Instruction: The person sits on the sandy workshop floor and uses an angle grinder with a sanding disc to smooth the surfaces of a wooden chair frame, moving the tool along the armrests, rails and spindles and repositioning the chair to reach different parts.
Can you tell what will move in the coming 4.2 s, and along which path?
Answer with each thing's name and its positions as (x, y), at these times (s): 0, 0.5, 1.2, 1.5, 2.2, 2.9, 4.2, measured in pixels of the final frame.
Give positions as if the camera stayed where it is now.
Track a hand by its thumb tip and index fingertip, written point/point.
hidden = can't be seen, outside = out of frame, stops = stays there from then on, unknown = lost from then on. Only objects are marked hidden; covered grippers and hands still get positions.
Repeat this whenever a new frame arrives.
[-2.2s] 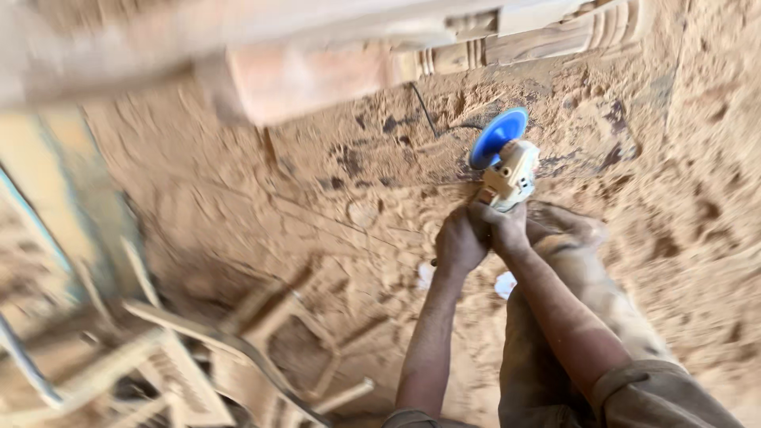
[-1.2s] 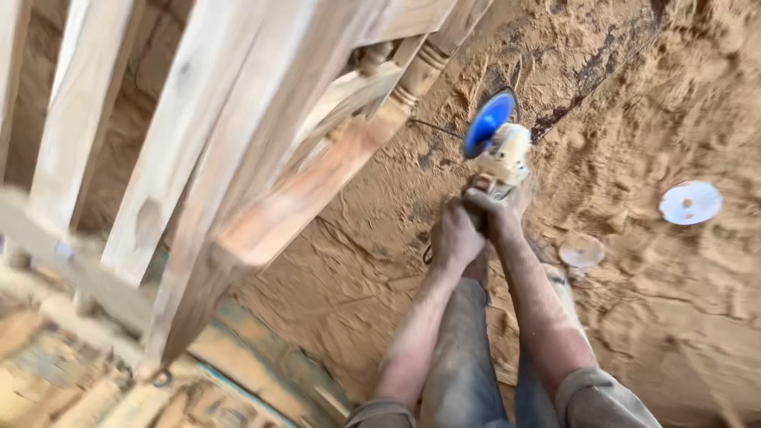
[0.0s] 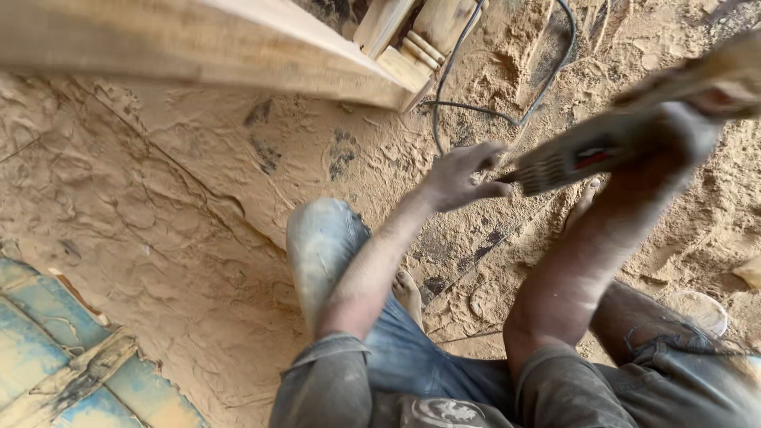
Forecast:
corded angle grinder with blue sanding disc: (666, 117) (706, 125) (492, 17) (489, 5) (481, 31) (482, 47) (458, 50)
left hand: (508, 196)/(502, 159) (462, 254)/(449, 204) (467, 119)/(441, 78) (475, 104)/(441, 68) (466, 120)/(434, 86) (465, 128)/(433, 95) (456, 125)/(417, 93)
right hand: (665, 98)/(699, 47) (698, 127)/(739, 81) (460, 54)/(471, 40) (457, 43)/(467, 22) (454, 65)/(462, 46) (455, 79)/(461, 55) (440, 81)/(445, 49)

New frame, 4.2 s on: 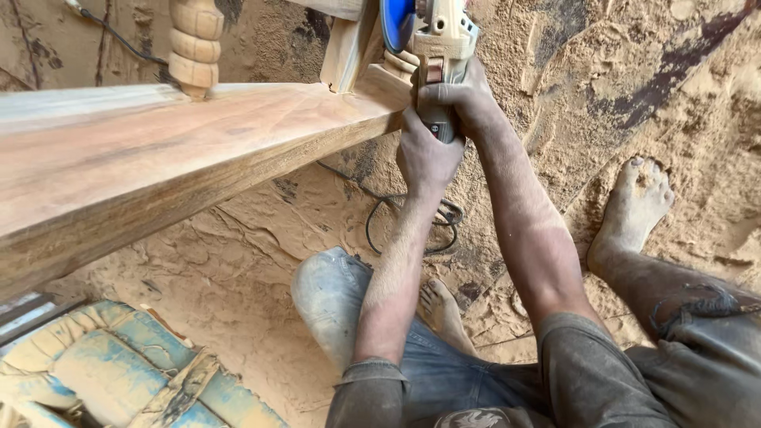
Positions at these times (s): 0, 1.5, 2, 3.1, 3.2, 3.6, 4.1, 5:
corded angle grinder with blue sanding disc: (442, 50) (440, 53) (449, 55) (433, 94) (435, 94) (499, 71) (503, 33) (462, 21)
left hand: (457, 127)/(410, 102) (460, 126)/(412, 105) (466, 117)/(418, 93) (462, 156)/(417, 144) (466, 155)/(420, 143) (499, 140)/(463, 112) (482, 99)/(456, 82) (467, 60)/(440, 46)
right hand: (426, 91)/(428, 52) (426, 96)/(428, 56) (436, 83)/(436, 49) (423, 140)/(426, 95) (424, 138)/(429, 93) (469, 106)/(481, 66) (457, 84)/(478, 36) (439, 70)/(446, 35)

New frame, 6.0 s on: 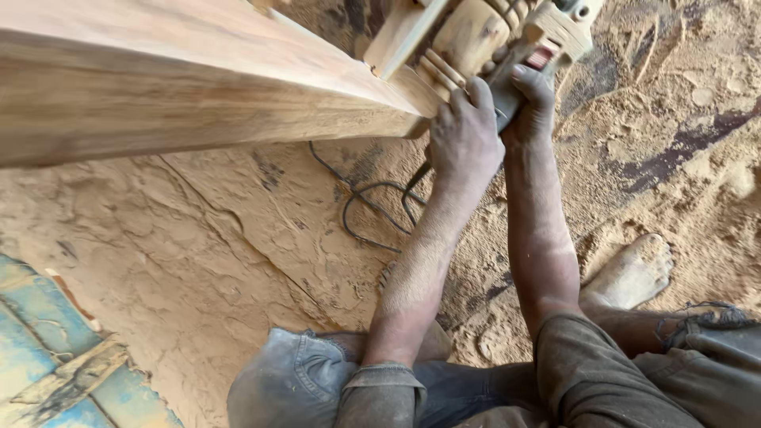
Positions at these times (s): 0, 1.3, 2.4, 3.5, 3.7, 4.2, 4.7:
corded angle grinder with blue sanding disc: (549, 45) (590, 44) (448, 6) outside (390, 48) outside (370, 73)
left hand: (488, 114)/(468, 81) (488, 133)/(481, 65) (338, 88)/outside outside (304, 101)/(279, 50) outside (293, 116)/(266, 73)
right hand: (514, 73)/(511, 43) (567, 41)/(545, 28) outside outside outside/(398, 4) outside (378, 20)/(366, 36)

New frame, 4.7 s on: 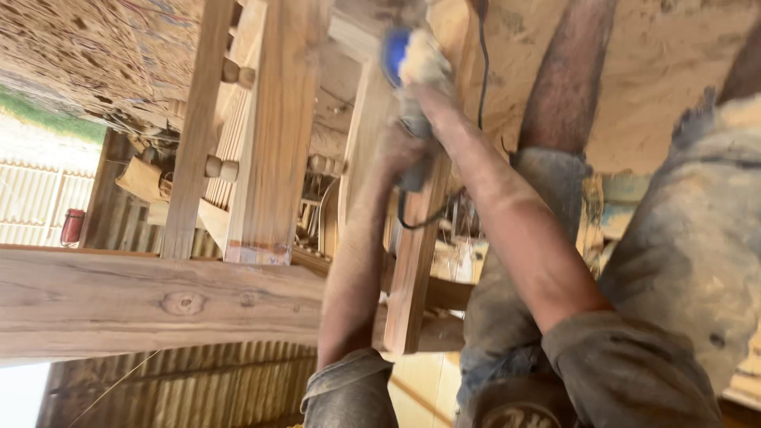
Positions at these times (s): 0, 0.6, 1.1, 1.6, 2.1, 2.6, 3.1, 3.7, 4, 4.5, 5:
corded angle grinder with blue sanding disc: (421, 81) (344, 43) (436, 10) (537, 15) (528, 32) (512, 11) outside outside outside outside outside
left hand: (436, 147)/(417, 140) (373, 123)/(344, 116) (476, 106)/(427, 96) (585, 112)/(529, 101) (577, 120)/(532, 111) (582, 85)/(519, 74) (569, 41)/(517, 43) outside outside outside outside
right hand: (394, 82)/(401, 76) (317, 61)/(326, 53) (418, 50)/(430, 29) (521, 65)/(522, 46) (516, 79)/(519, 64) (488, 90)/(484, 47) (462, 77)/(456, 37) outside outside outside outside

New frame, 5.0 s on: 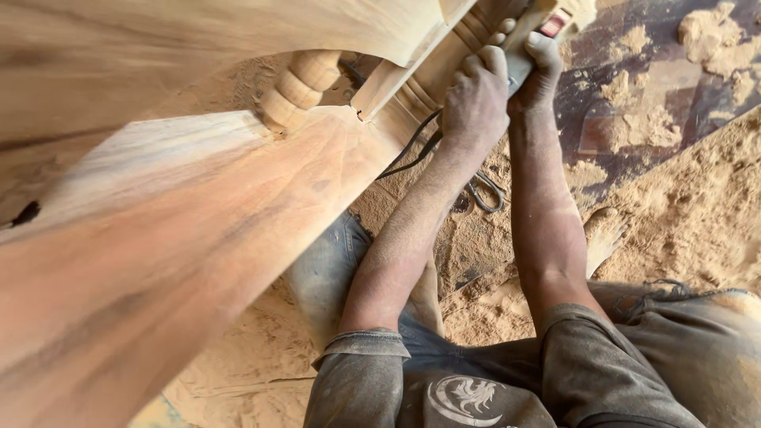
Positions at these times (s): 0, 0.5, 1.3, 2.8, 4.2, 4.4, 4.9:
corded angle grinder with blue sanding disc: (547, 24) (495, 59) (525, 15) (469, 24) (458, 7) (464, 39) (460, 24)
left hand: (489, 87)/(480, 53) (448, 135)/(438, 109) (466, 101)/(459, 62) (452, 129)/(404, 74) (439, 126)/(394, 64) (427, 137)/(395, 96) (430, 134)/(386, 77)
right hand: (533, 37)/(520, 13) (469, 84)/(460, 62) (503, 33)/(496, 12) (448, 63)/(470, 14) (433, 57)/(442, 4) (441, 69)/(442, 45) (434, 62)/(437, 32)

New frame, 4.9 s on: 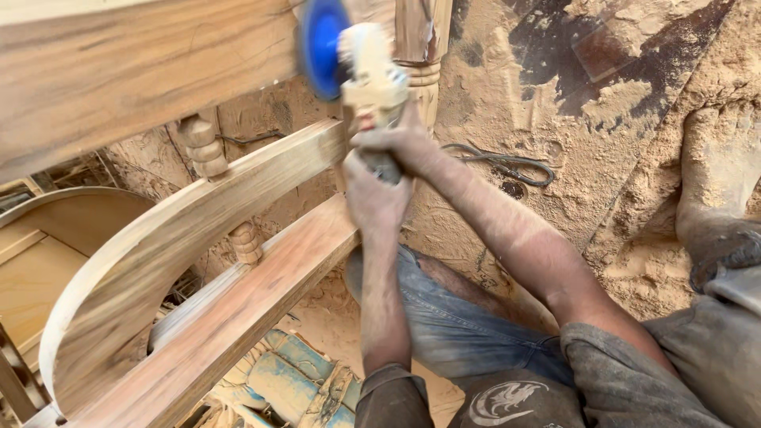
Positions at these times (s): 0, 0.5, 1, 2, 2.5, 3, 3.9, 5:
corded angle grinder with blue sanding disc: (371, 92) (404, 78) (382, 103) (363, 63) (405, 58) (371, 75) (409, 52) (413, 44)
left hand: (411, 169)/(355, 155) (424, 157)/(380, 138) (420, 175)/(367, 163) (409, 151)/(356, 134) (427, 143)/(385, 124) (418, 158)/(371, 144) (438, 134)/(397, 111) (436, 125)/(395, 103)
right hand: (356, 139)/(356, 112) (383, 113)/(385, 96) (370, 149)/(373, 119) (351, 116)/(362, 82) (381, 96)/(380, 89) (364, 134)/(367, 109) (383, 94)/(390, 62) (393, 91)/(394, 67)

